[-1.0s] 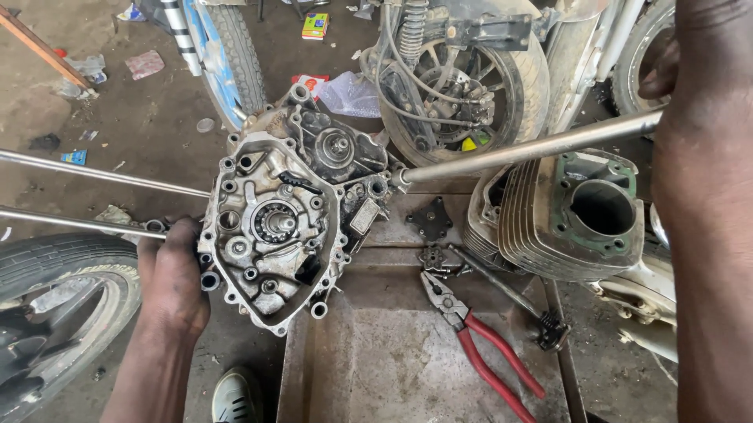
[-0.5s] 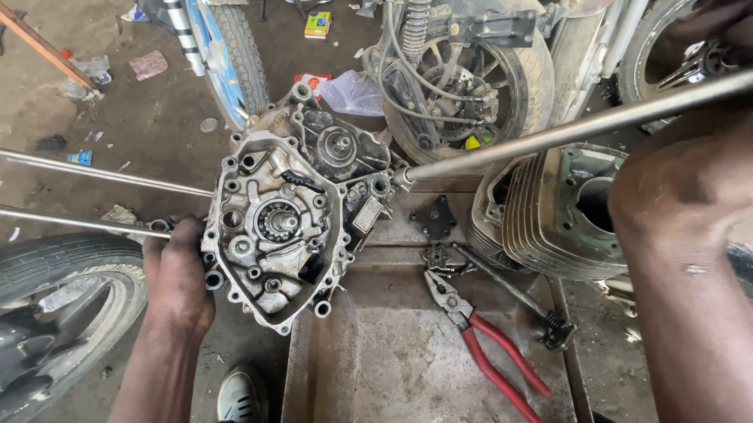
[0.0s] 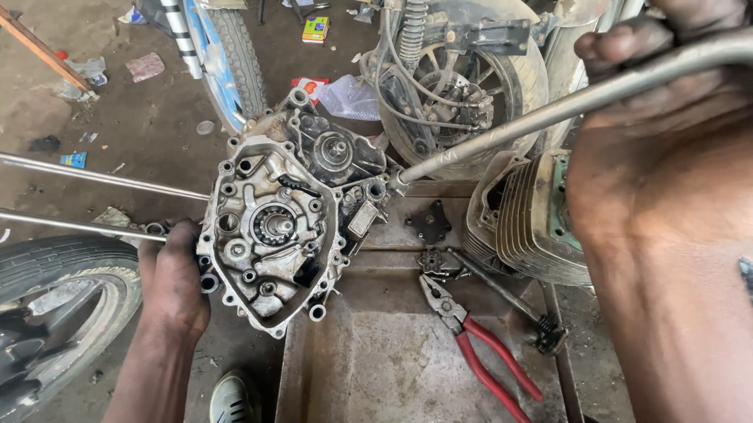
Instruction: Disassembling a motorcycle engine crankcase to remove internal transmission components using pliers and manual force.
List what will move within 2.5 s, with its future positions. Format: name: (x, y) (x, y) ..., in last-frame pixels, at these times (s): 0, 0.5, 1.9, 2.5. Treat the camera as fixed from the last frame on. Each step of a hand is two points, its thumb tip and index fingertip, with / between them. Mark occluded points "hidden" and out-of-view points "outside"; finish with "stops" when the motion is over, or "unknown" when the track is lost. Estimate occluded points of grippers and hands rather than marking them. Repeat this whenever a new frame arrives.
L-shaped steel socket wrench: (576, 103) (587, 125) (392, 381) (379, 364)
right hand: outside/(686, 22) outside/(745, 32) (389, 296)/(371, 307) (403, 275)/(380, 283)

